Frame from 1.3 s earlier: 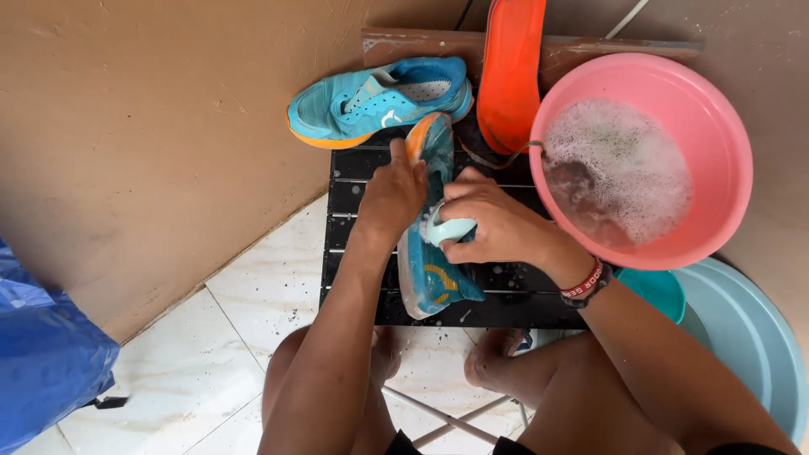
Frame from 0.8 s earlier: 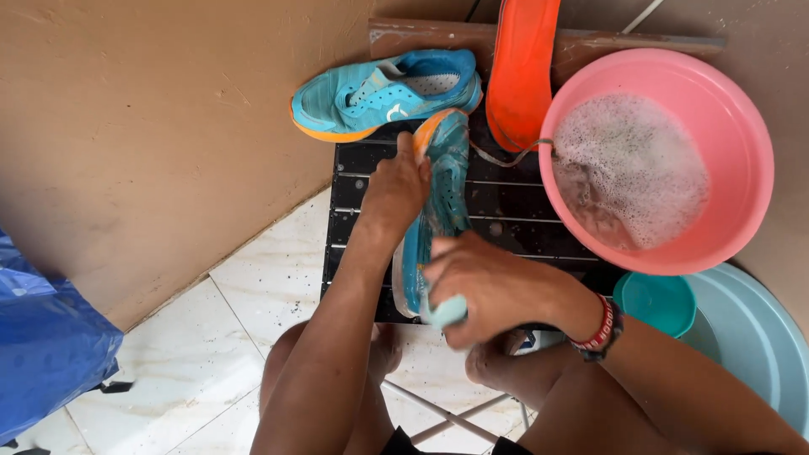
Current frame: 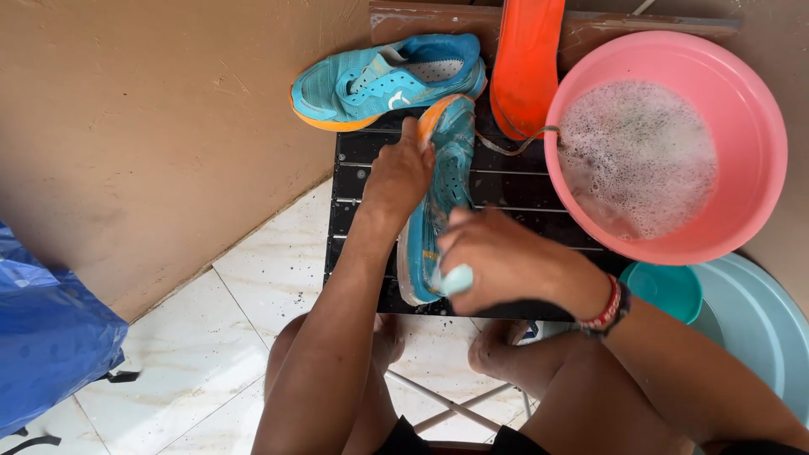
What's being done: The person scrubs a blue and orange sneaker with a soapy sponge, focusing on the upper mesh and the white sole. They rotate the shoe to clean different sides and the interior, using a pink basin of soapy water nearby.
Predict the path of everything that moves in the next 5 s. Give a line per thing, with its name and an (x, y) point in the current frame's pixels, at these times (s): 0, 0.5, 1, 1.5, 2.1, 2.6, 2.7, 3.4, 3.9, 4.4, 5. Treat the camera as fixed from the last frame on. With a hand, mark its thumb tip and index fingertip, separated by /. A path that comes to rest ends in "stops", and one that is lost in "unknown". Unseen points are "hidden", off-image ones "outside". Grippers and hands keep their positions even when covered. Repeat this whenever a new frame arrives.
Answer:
blue and orange sneaker: (439, 202) (438, 204) (425, 204) (423, 215) (420, 214) (423, 227) (422, 226) (434, 232) stops
pale blue scrub brush: (453, 279) (458, 316) (443, 209) (445, 190) (439, 214) (441, 245) (456, 200) (467, 177) (430, 259) (437, 286) (451, 300)
left hand: (427, 147)/(414, 131) (427, 148)/(417, 135) (422, 135)/(416, 134) (440, 141)/(443, 138) (433, 143)/(439, 136) (417, 171)/(414, 176) (412, 173)/(412, 172) (425, 231)/(412, 236) stops
right hand: (460, 301)/(463, 292) (461, 336)/(478, 321) (432, 225)/(447, 221) (434, 205)/(445, 195) (431, 231)/(427, 224) (435, 261)/(439, 257) (441, 215)/(451, 212) (457, 180)/(466, 187) (418, 271)/(424, 269) (430, 301)/(436, 297) (453, 313)/(462, 312)

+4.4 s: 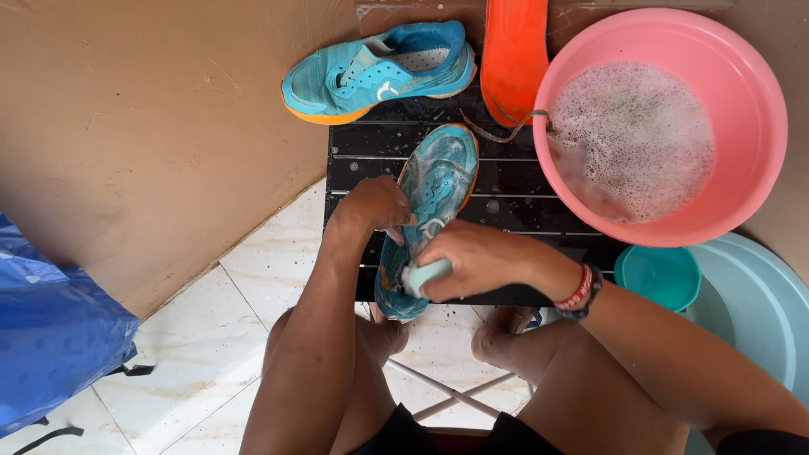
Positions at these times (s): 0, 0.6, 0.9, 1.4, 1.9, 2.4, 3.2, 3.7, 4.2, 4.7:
blue and orange sneaker: (427, 217) (427, 221) (426, 221) (429, 219) (431, 221) (432, 218) (439, 229) (447, 205) (488, 231) (518, 265)
pale blue scrub brush: (426, 273) (441, 287) (449, 265) (459, 178) (447, 176) (440, 121) (486, 100) (562, 86) (573, 182) (576, 192)
left hand: (413, 223)/(410, 222) (416, 224)/(409, 221) (417, 224)/(409, 218) (424, 227)/(415, 218) (426, 231)/(412, 222) (426, 229)/(415, 216) (475, 188)/(408, 120) (477, 164)/(420, 84) (505, 207)/(431, 123) (513, 230)/(526, 182)
right hand: (419, 288)/(425, 284) (443, 300)/(452, 298) (445, 278)/(458, 276) (449, 187)/(461, 174) (428, 188)/(450, 186) (427, 132)/(440, 134) (480, 86)/(477, 115) (564, 62)/(555, 99) (584, 151)/(566, 176) (553, 193)/(558, 199)

